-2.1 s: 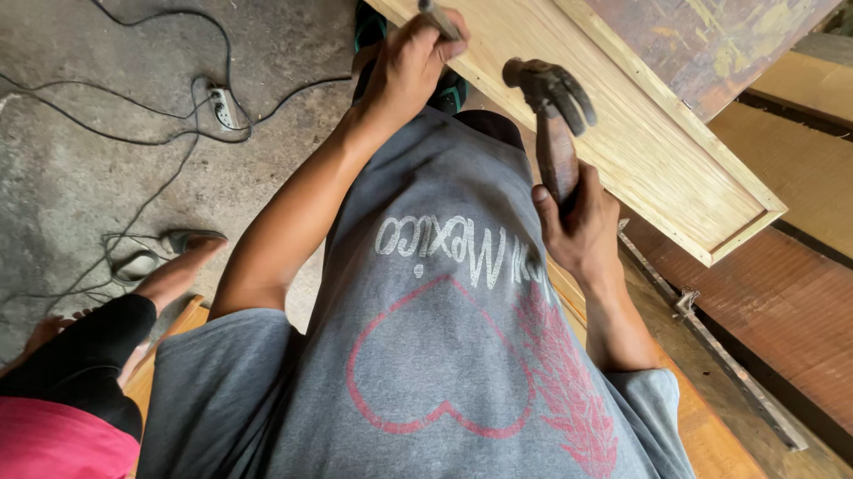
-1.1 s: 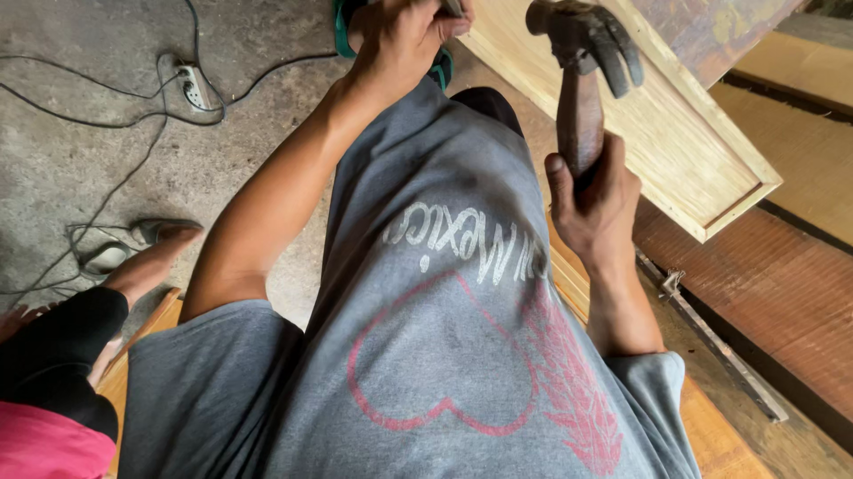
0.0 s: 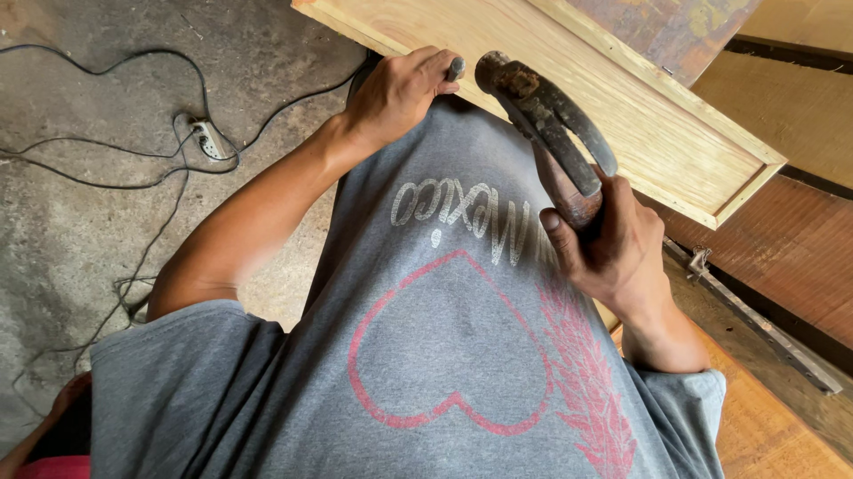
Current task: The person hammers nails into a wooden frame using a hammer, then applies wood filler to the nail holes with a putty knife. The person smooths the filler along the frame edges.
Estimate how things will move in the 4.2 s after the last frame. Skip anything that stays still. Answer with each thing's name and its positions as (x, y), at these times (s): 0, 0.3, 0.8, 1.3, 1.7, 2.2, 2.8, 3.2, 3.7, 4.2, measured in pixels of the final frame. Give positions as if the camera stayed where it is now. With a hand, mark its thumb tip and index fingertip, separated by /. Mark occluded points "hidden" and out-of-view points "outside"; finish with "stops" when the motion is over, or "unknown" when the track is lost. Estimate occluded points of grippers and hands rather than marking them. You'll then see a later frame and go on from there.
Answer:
claw hammer with wooden handle: (557, 149) (556, 149) (610, 194) (612, 144) (568, 144) (547, 134) (572, 140) (589, 159) (646, 142) (638, 155)
metal nail punch: (454, 69) (456, 73) (456, 80) (450, 64) (456, 65) (459, 73) (465, 73) (467, 85) (459, 64) (473, 80)
left hand: (448, 76)/(469, 45) (448, 76)/(468, 52) (451, 80)/(461, 66) (447, 70)/(449, 77) (447, 73)/(454, 68) (450, 80)/(462, 61) (456, 78)/(469, 61) (453, 74)/(467, 70) (450, 65)/(454, 71) (459, 76)/(477, 70)
right hand: (544, 215)/(589, 178) (546, 213)/(590, 180) (566, 224)/(602, 174) (582, 214)/(624, 187) (561, 211)/(602, 172) (553, 205)/(592, 173) (568, 211)/(610, 154) (582, 221)/(614, 176) (609, 205)/(639, 196) (609, 220)/(653, 167)

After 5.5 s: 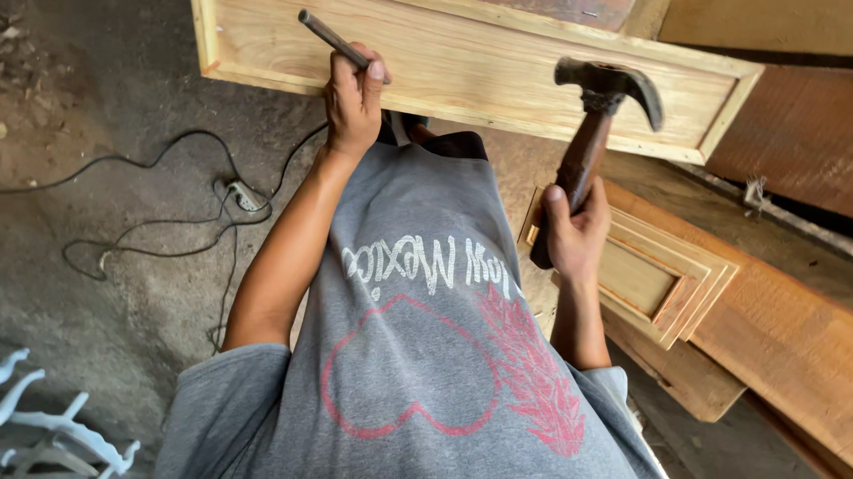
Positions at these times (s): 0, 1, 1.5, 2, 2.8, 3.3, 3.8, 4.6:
claw hammer with wooden handle: (590, 136) (527, 183) (510, 170) (576, 190) (664, 96) (639, 111) (607, 136) (727, 103)
metal nail punch: (343, 47) (507, 51) (493, 51) (478, 51) (492, 115) (494, 120) (497, 120) (464, 136)
long framed wooden panel: (473, 67) (449, 59) (442, 62) (443, 60) (546, 101) stops
left hand: (376, 67)/(371, 59) (491, 66)/(494, 45) (482, 63)/(489, 43) (486, 53)/(485, 45) (500, 118)/(499, 116) (495, 121)/(495, 116) (494, 123)/(497, 109) (482, 130)/(482, 127)
right hand: (552, 186)/(561, 182) (496, 221)/(521, 213) (493, 215)/(523, 207) (537, 229)/(549, 234) (663, 169)/(679, 153) (649, 181)/(672, 138) (632, 195)/(655, 150) (701, 178)/(721, 146)

